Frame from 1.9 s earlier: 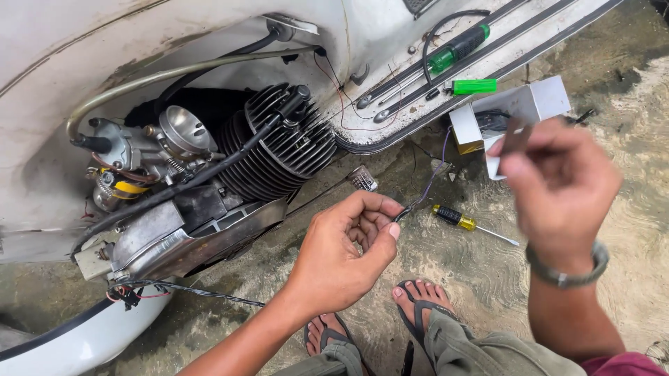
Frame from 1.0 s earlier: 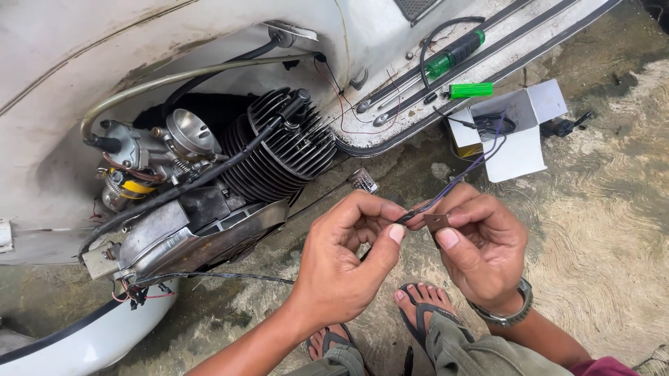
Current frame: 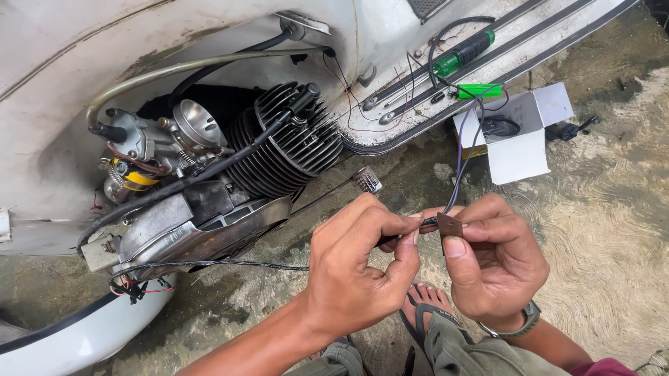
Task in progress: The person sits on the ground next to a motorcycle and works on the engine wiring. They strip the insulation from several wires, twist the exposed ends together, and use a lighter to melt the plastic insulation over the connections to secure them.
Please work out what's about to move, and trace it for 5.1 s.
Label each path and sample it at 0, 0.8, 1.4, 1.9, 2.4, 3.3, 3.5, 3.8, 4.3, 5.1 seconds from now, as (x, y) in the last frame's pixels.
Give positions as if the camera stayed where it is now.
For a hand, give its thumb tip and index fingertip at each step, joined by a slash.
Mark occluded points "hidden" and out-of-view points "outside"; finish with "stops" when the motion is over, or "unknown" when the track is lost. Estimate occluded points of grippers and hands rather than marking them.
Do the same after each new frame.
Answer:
black and purple wire bundle: (428, 222) (430, 217) (431, 220) (430, 223) (430, 225) (417, 219) (404, 202) (399, 206) (433, 227) (437, 236)
rusty cutter blade: (450, 229) (447, 217) (448, 218) (446, 220) (447, 225) (468, 229) (422, 202) hidden hidden (417, 209)
left hand: (408, 237)/(409, 231) (410, 229)/(413, 227) (410, 232)/(414, 228) (409, 238)/(417, 233) (406, 242)/(417, 235) (403, 231)/(405, 219) (394, 216)/(391, 206) (390, 211)/(396, 198) (417, 236)/(425, 220) (428, 244)/(427, 232)
right hand: (452, 243)/(467, 237) (450, 233)/(463, 224) (452, 234)/(465, 230) (448, 237)/(462, 235) (448, 241)/(465, 240) (465, 233)/(470, 221) (428, 211)/(427, 207) (420, 214)/(419, 210) (449, 236)/(439, 209) (450, 253)/(457, 235)

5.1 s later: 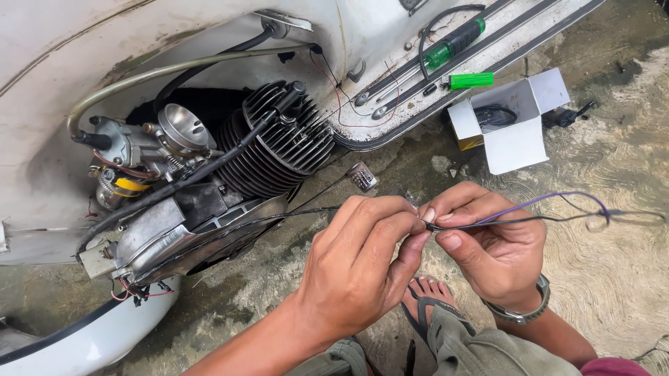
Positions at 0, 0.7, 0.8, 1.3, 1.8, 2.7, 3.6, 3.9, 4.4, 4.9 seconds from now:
black and purple wire bundle: (431, 226) (436, 223) (432, 222) (423, 213) (418, 210) (407, 209) (406, 213) (405, 213) (398, 209) (397, 209)
left hand: (421, 233)/(419, 221) (417, 248)/(425, 226) (416, 251)/(424, 230) (420, 239)/(418, 225) (409, 227)/(410, 211) (396, 224)/(401, 216) (397, 216)/(397, 211) (396, 218)/(398, 215) (390, 218)/(390, 209) (387, 218)/(390, 210)
right hand: (444, 242)/(451, 224) (449, 223)/(446, 217) (445, 223)/(442, 219) (427, 221)/(428, 227) (425, 211)/(424, 215) (418, 209)/(416, 217) (415, 207)/(416, 223) (414, 206)/(419, 221) (411, 196)/(410, 211) (406, 199)/(408, 218)

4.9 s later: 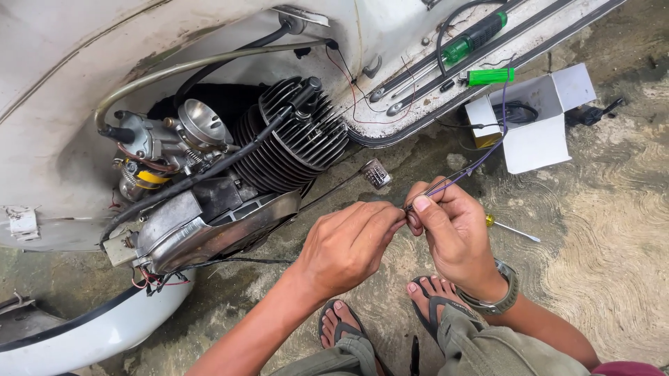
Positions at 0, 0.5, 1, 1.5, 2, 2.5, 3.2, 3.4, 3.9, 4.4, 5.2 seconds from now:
black and purple wire bundle: (408, 209) (408, 211) (414, 197) (404, 197) (406, 204) (410, 205) (422, 225) (420, 226) (424, 224) (420, 214) (409, 209)
left hand: (398, 218)/(401, 210) (401, 213)/(400, 210) (402, 204)/(405, 200) (396, 206)/(392, 202) (395, 205)/(390, 212) (399, 211)/(407, 210) (405, 231)/(406, 236) (402, 227)/(405, 239) (410, 224)/(419, 215) (405, 220)/(408, 206) (400, 213)/(393, 217)
right hand: (417, 200)/(420, 218) (419, 199)/(422, 218) (424, 186)/(424, 203) (427, 187)/(414, 192) (410, 215)/(411, 200) (417, 205)/(419, 206) (426, 191)/(411, 200) (431, 230)/(414, 201) (432, 227)/(433, 214) (426, 215)/(428, 210) (418, 210)/(415, 203)

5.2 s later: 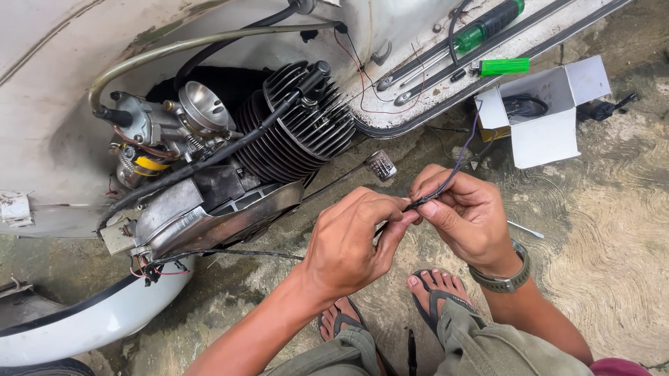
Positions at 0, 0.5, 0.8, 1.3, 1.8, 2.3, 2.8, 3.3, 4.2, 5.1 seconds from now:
black and purple wire bundle: (415, 204) (422, 210) (415, 202) (419, 198) (420, 199) (415, 203) (418, 201) (424, 190) (426, 203) (421, 196)
left hand: (406, 208)/(400, 212) (414, 213)/(399, 204) (410, 211)/(402, 193) (409, 208)/(413, 202) (404, 215)/(418, 210) (415, 214)/(408, 195) (404, 202)/(411, 187) (405, 233)/(427, 219) (405, 210)/(424, 226) (397, 207)/(408, 190)
right hand: (424, 205)/(420, 197) (425, 195)/(419, 198) (434, 211)/(427, 177) (427, 198)/(441, 190) (432, 190)/(444, 183) (426, 202)/(441, 192) (431, 197)/(446, 194) (432, 186)/(450, 186) (435, 202)/(448, 198) (432, 194)/(448, 192)

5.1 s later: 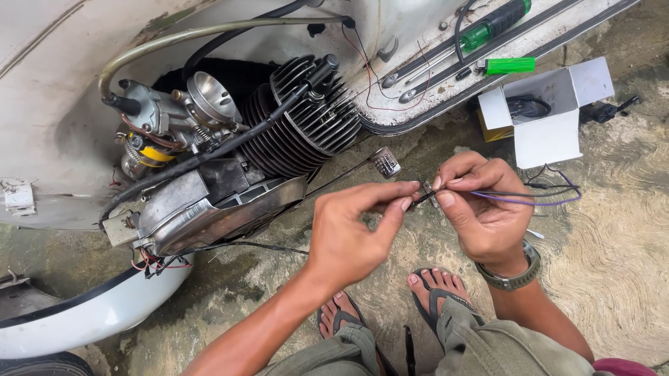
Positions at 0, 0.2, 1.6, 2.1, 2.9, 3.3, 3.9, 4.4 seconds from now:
black and purple wire bundle: (428, 193) (429, 188) (423, 192) (400, 190) (406, 203) (411, 209) (414, 220) (422, 219)
left hand: (404, 203)/(415, 187) (400, 199)/(420, 188) (405, 208)/(411, 188) (381, 197)/(402, 195) (398, 207)/(405, 193) (403, 213)/(411, 198) (403, 220)/(407, 218) (398, 222)/(408, 224)
right hand: (439, 191)/(455, 190) (437, 186)/(456, 188) (436, 187)/(453, 177) (406, 192)/(407, 185) (413, 206)/(426, 193) (444, 206)/(438, 197) (428, 217)/(433, 215) (438, 212)/(437, 209)

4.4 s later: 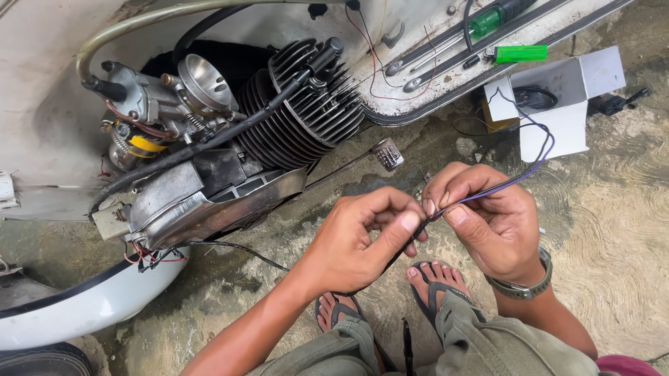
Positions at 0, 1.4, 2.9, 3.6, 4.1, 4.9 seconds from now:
black and purple wire bundle: (433, 216) (426, 223) (427, 215) (410, 223) stops
left hand: (408, 219)/(418, 221) (412, 230)/(404, 236) (426, 212)/(421, 215) (411, 200)/(417, 201) (405, 196)/(413, 197) (402, 185)/(409, 192)
right hand: (450, 209)/(449, 206) (445, 229)/(438, 211) (428, 226)/(433, 219) (423, 235)/(427, 230) (419, 242)/(422, 234) (424, 245)/(417, 243)

